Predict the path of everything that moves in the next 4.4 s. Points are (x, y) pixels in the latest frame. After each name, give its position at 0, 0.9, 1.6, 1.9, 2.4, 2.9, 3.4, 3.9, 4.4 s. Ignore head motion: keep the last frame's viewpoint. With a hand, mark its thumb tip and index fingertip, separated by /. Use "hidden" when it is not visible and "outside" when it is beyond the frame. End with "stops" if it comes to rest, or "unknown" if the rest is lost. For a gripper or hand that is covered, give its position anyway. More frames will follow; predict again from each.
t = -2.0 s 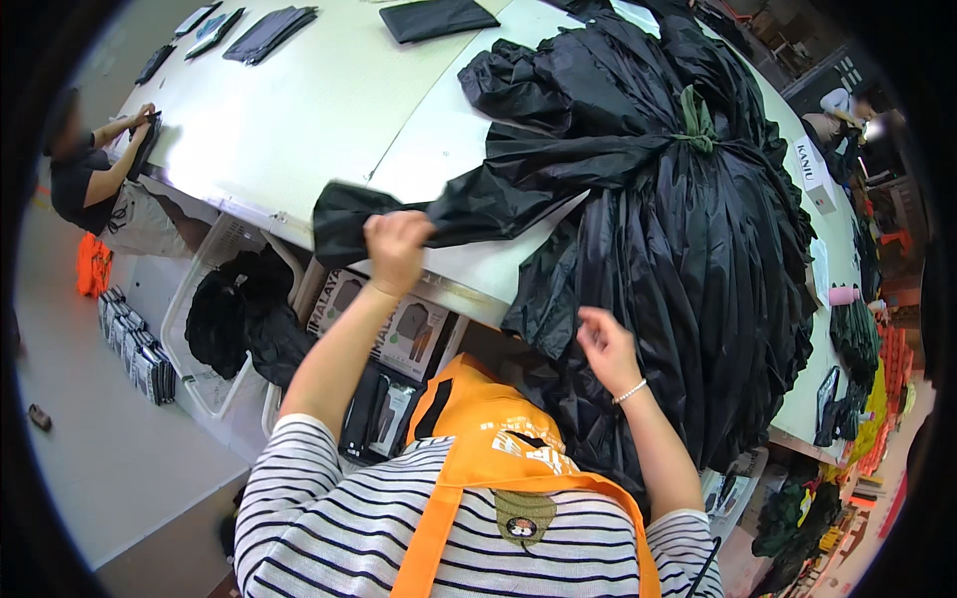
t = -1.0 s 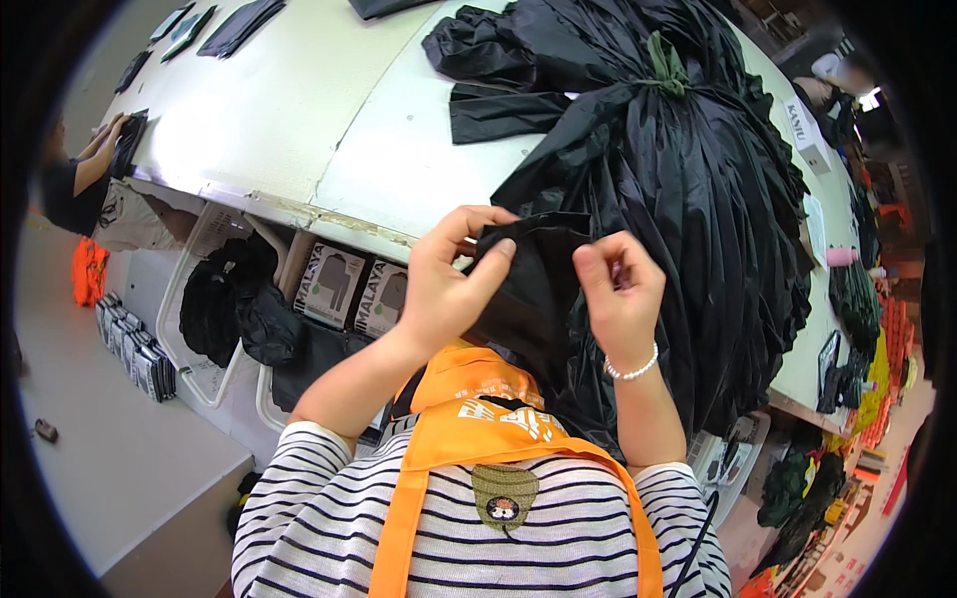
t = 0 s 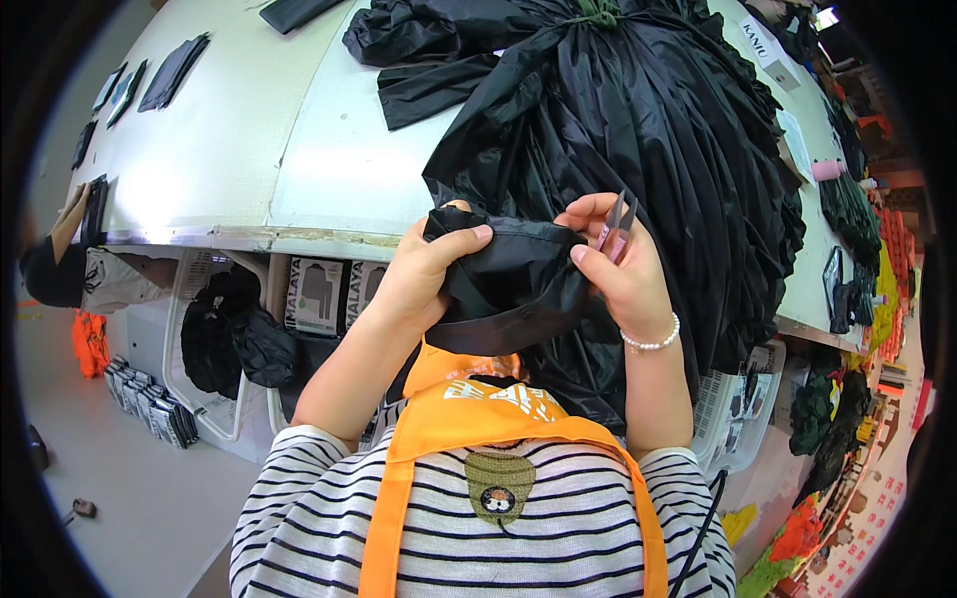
bundle of black garments tied with a green strip: (613, 142) (612, 144) (611, 142) (608, 141) (608, 140) (605, 134) (614, 116) (608, 117) (622, 143)
small pink thread snips: (615, 229) (583, 245) (567, 247) (563, 242) (558, 241) (584, 223) (562, 261) (592, 268) (519, 228)
left hand: (487, 233)/(476, 219) (523, 267)/(516, 255) (517, 250)/(522, 244) (514, 247)/(522, 239) (515, 243)/(522, 241) (558, 285)/(567, 277) (498, 166)/(500, 147) (475, 200)/(466, 201) (542, 288)/(546, 269)
right hand: (569, 252)/(569, 214) (555, 233)/(560, 223) (558, 254)/(570, 229) (553, 250)/(565, 229) (552, 250)/(562, 234) (559, 236)/(576, 200) (559, 261)/(553, 251) (600, 270)/(591, 258) (519, 231)/(521, 216)

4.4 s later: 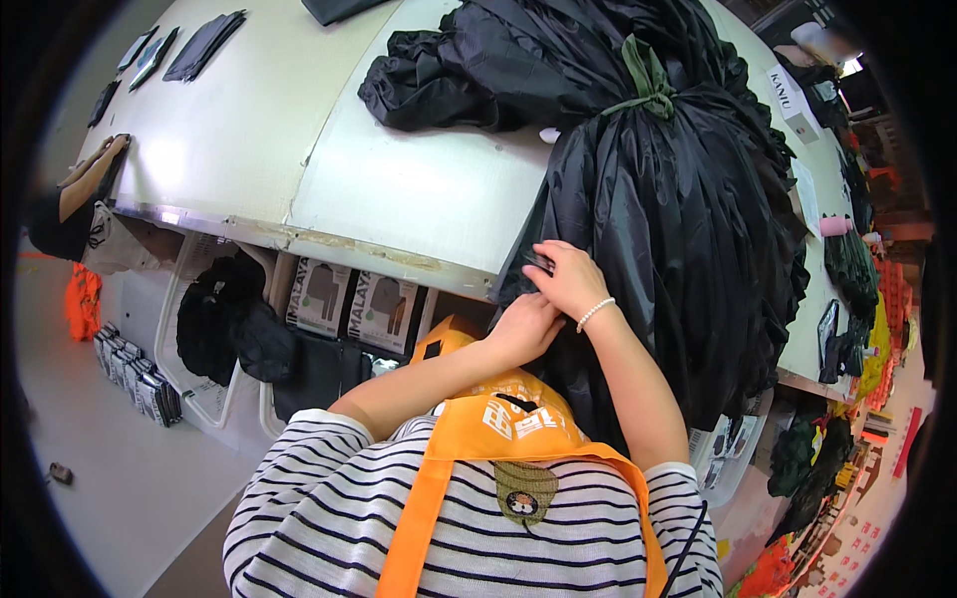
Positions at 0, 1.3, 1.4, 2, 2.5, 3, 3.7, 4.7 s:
small pink thread snips: (541, 265) (617, 253) (612, 253) (601, 256) (584, 248) (596, 231) (577, 244) (571, 247)
left hand: (557, 326)/(563, 308) (531, 206)/(530, 196) (522, 194)/(513, 183) (541, 265)/(542, 264) (551, 254)/(545, 257) (555, 240)/(554, 236) (553, 240)/(551, 237) (546, 247)/(542, 244)
right hand: (542, 268)/(544, 253) (592, 244)/(592, 256) (588, 247)/(588, 257) (575, 252)/(580, 266) (562, 247)/(562, 236) (569, 228)/(568, 236) (572, 249)/(583, 243) (565, 250)/(573, 246)

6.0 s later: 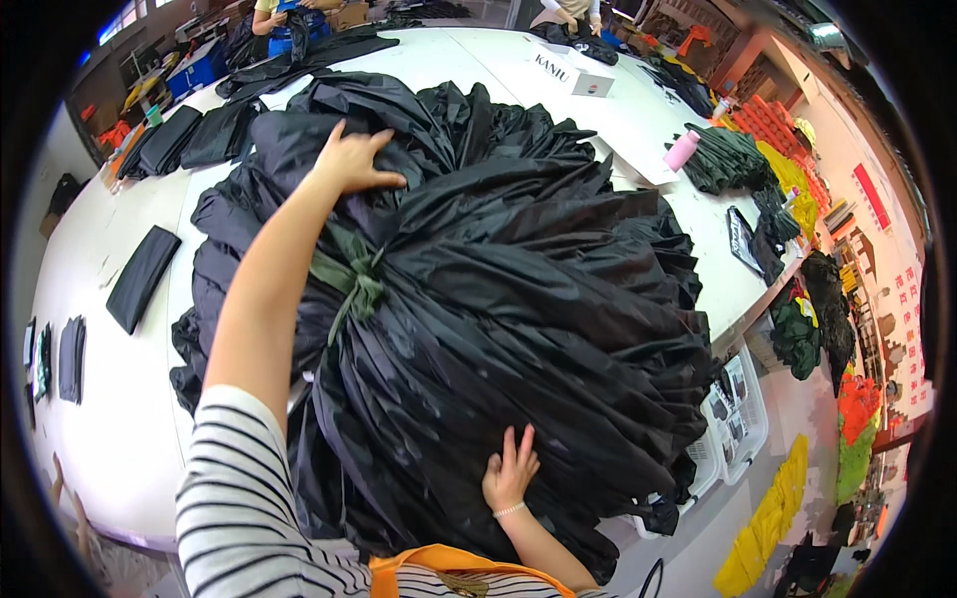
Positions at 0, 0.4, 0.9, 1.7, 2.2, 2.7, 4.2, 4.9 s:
bundle of black garments tied with a green strip: (449, 314) (415, 308) (408, 312) (419, 306) (424, 322) (446, 331) (419, 341) (454, 294)
left hand: (399, 179)/(381, 144) (296, 295)/(285, 314) (212, 242)/(196, 213) (308, 242)/(307, 236) (272, 273)/(265, 248) (441, 491)/(382, 484) (442, 501)/(425, 482) (476, 472)/(408, 479)
right hand: (495, 457)/(509, 428) (511, 464)/(522, 436) (525, 448)/(532, 415) (514, 467)/(522, 439) (527, 444)/(532, 416) (668, 311)/(659, 298) (582, 382)/(585, 355) (609, 261)/(604, 247)

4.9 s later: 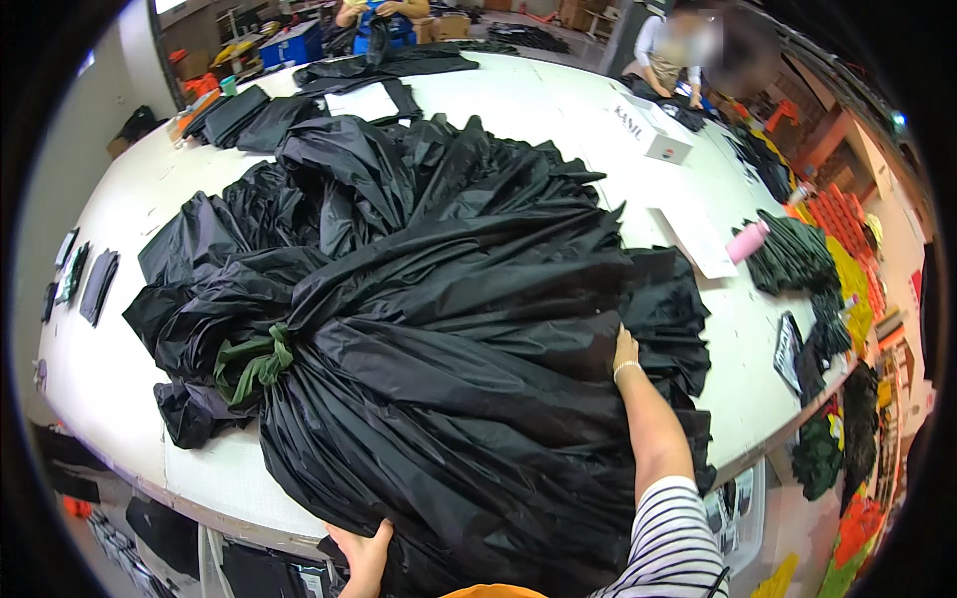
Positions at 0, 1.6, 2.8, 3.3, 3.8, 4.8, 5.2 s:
bundle of black garments tied with a green strip: (419, 344) (337, 469) (389, 498) (357, 464) (377, 476) (415, 481) (400, 461)
small pink thread snips: hidden hidden (503, 567) hidden hidden (501, 560) (519, 529)
left hand: (387, 522)/(324, 504) (306, 519)/(298, 497) (470, 516)/(451, 498) (477, 517)/(459, 495) (438, 519)/(420, 487) (458, 505)/(415, 479) (451, 502)/(420, 479)
right hand: (612, 338)/(611, 321) (502, 563)/(492, 550) (470, 552)/(459, 556) (508, 488)/(511, 478) (523, 448)/(512, 447) (500, 571)/(493, 565) (553, 439)/(551, 398)

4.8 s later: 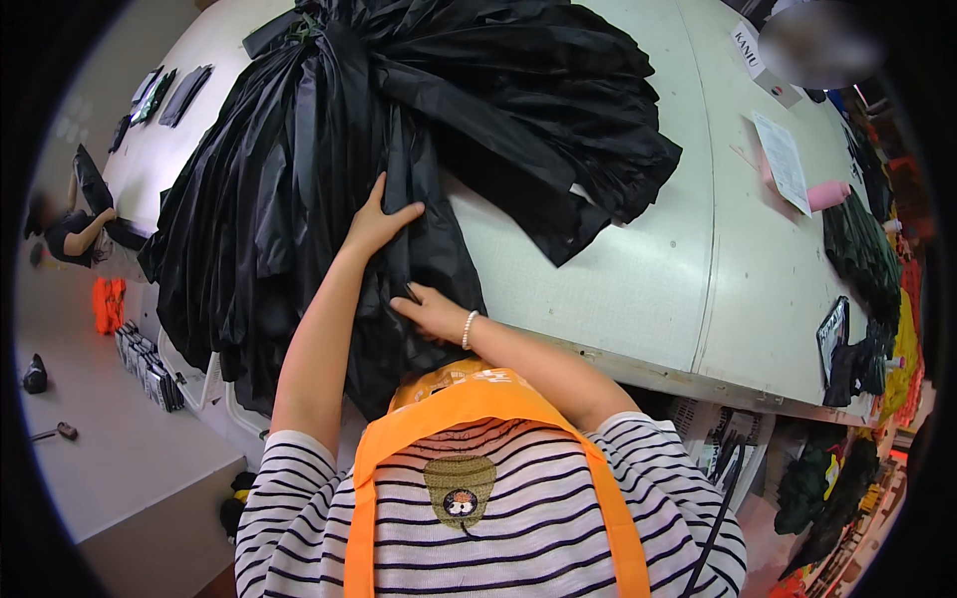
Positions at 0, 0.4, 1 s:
bundle of black garments tied with a green strip: (374, 149) (373, 132) (351, 117)
small pink thread snips: (413, 295) (452, 273) (506, 245)
left hand: (406, 212)/(382, 172) (404, 216)/(386, 173) (410, 210)/(392, 192)
right hand: (402, 301)/(404, 303) (533, 189)/(548, 150) (492, 239)/(487, 240)

